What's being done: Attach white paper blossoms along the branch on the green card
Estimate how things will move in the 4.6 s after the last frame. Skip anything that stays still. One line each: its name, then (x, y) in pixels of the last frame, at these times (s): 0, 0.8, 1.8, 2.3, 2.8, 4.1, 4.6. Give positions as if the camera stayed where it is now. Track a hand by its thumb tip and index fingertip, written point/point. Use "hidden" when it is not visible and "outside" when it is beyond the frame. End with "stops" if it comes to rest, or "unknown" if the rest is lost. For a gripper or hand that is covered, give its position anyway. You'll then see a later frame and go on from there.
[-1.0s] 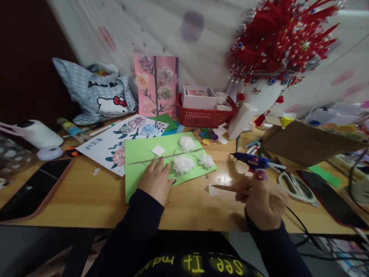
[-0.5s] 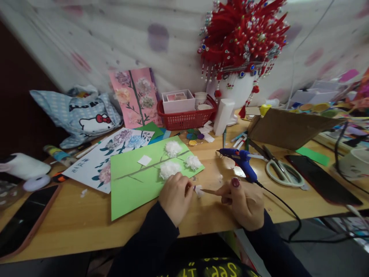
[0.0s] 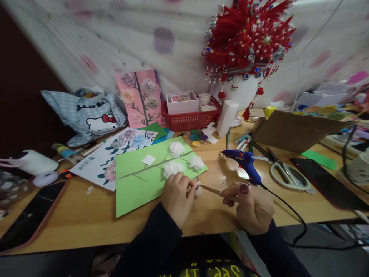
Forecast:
wooden craft stick: (212, 190) (182, 182) (193, 182) (192, 159) (164, 138) hidden hidden
small stack of white tissue squares: (149, 160) (149, 160) (148, 159) (148, 160) (135, 154) (127, 154) (121, 168)
left hand: (192, 185)/(192, 189) (158, 182)/(156, 170) (144, 157)/(141, 158) (150, 159)/(146, 158) (150, 156)/(141, 151) (144, 150)/(142, 151) (140, 151)/(136, 152)
right hand: (234, 184)/(218, 191) (188, 183)/(190, 192) (207, 181)/(198, 187) (203, 174)/(197, 168) (160, 153)/(164, 158) (148, 151)/(150, 155) (142, 148)/(148, 153)

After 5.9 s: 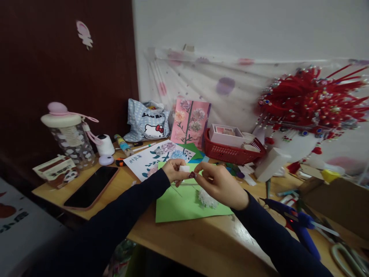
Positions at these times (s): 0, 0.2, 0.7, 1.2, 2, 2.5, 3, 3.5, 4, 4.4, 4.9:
green card with branch and blossoms: (188, 195) (188, 195) (188, 195) (188, 195) (188, 195) (188, 195) (188, 195) (188, 195) (188, 195) (188, 195) (195, 190)
white tissue square: (185, 169) (185, 172) (186, 176) (191, 167) (192, 166) (192, 168) (193, 165) (193, 165) (196, 166) (197, 178) (212, 213)
left hand: (195, 175)/(183, 173) (196, 182)/(184, 177) (198, 190)/(183, 179) (192, 169)/(189, 168) (191, 169)/(191, 169) (193, 169)/(190, 169) (186, 162)/(184, 162) (189, 165)/(188, 163) (181, 164)/(180, 162) (199, 178)/(194, 176) (212, 207)/(212, 208)
right hand: (195, 175)/(195, 179) (193, 175)/(195, 180) (191, 179)/(190, 183) (197, 171)/(195, 174) (197, 168)/(197, 173) (196, 168)/(195, 173) (200, 169)/(198, 171) (200, 171)/(197, 172) (203, 170)/(201, 173) (208, 168)/(204, 176) (287, 231)/(248, 230)

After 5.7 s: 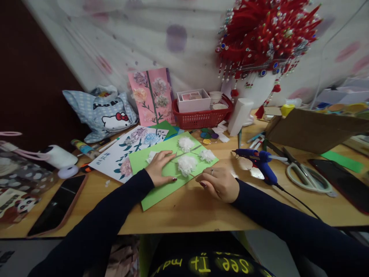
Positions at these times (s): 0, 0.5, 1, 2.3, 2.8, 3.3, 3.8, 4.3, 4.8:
wooden craft stick: (194, 176) (187, 176) (199, 180) (203, 150) (218, 144) (210, 155) stops
white tissue square: hidden hidden hidden (174, 162) (193, 157) (196, 173) stops
left hand: (176, 177)/(176, 157) (177, 183)/(179, 162) (162, 155)/(164, 151) (172, 163)/(167, 157) (196, 159)/(187, 159) (204, 184)/(190, 175) (199, 174)/(191, 170) (196, 173)/(192, 169) (195, 172)/(191, 169)
right hand: (202, 182)/(198, 184) (188, 186)/(190, 185) (218, 173)/(206, 184) (207, 161)/(201, 165) (205, 156)/(216, 159) (198, 171)/(204, 169) (199, 168)/(211, 166) stops

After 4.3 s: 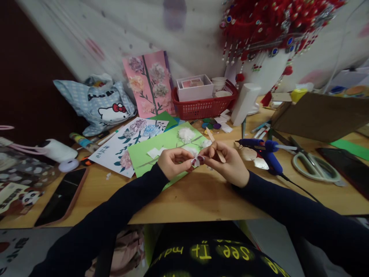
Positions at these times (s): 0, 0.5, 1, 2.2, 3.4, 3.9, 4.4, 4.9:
wooden craft stick: (215, 145) (215, 144) (215, 145) (221, 142) (219, 141) (219, 140) (214, 148) (201, 165)
white tissue square: hidden hidden hidden (194, 155) (199, 159) (192, 155) (193, 170) (188, 162)
white tissue square: (196, 162) (196, 162) (195, 162) (201, 165) (198, 173) (204, 201) stops
left hand: (198, 165)/(193, 161) (197, 164)/(193, 161) (196, 164)/(192, 161) (197, 170)/(193, 166) (204, 176)/(197, 181) (195, 159)/(192, 154) (191, 163)/(189, 164) (180, 153)/(184, 148)
right hand: (201, 159)/(214, 158) (200, 159)/(213, 158) (200, 160)/(214, 159) (204, 154)/(219, 155) (203, 156)/(218, 157) (203, 155)/(216, 156) (227, 145)/(205, 150) (209, 167)/(202, 170)

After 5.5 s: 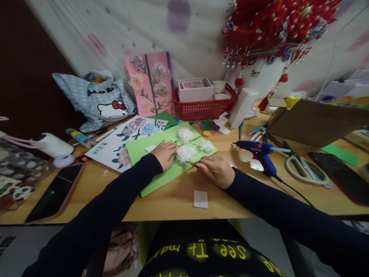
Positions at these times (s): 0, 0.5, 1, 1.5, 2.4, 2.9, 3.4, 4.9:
wooden craft stick: (193, 165) (201, 160) (214, 147) (217, 164) (205, 142) (212, 140) (214, 148) (213, 147)
white tissue square: (201, 199) (201, 199) (202, 200) (198, 195) (194, 164) (196, 161) (196, 168) (193, 162)
left hand: (172, 157)/(178, 148) (171, 156)/(179, 148) (202, 194)/(198, 189) (192, 170)/(188, 171) (195, 162)/(185, 152) (199, 162)/(189, 160) (198, 167)/(186, 165) (189, 162)/(188, 166)
right hand: (198, 165)/(197, 171) (218, 153)/(204, 164) (236, 146)/(220, 153) (245, 151)/(231, 170) (201, 161)/(209, 160) (203, 158)/(212, 157) (204, 167)/(218, 170) (202, 165)/(216, 166)

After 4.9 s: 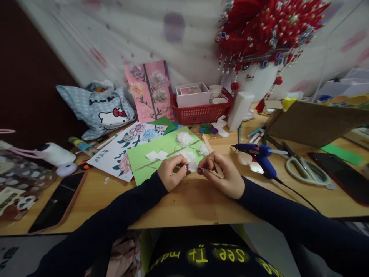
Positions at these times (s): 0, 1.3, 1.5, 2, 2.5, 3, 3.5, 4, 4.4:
wooden craft stick: (210, 152) (211, 161) (208, 169) (197, 166) (197, 165) (206, 162) (198, 164) (196, 164) (202, 164)
white tissue square: (193, 167) (193, 185) stops
left hand: (188, 167)/(187, 171) (187, 164)/(186, 167) (187, 164)/(185, 166) (173, 160)/(179, 153) (171, 162)/(179, 157) stops
right hand: (201, 170)/(214, 170) (238, 162)/(207, 163) (229, 161)/(205, 172) (209, 162)/(203, 171) (202, 162)/(203, 172) (218, 148)/(209, 164) (205, 156)/(202, 169) (201, 163)/(210, 175) (209, 158)/(209, 172)

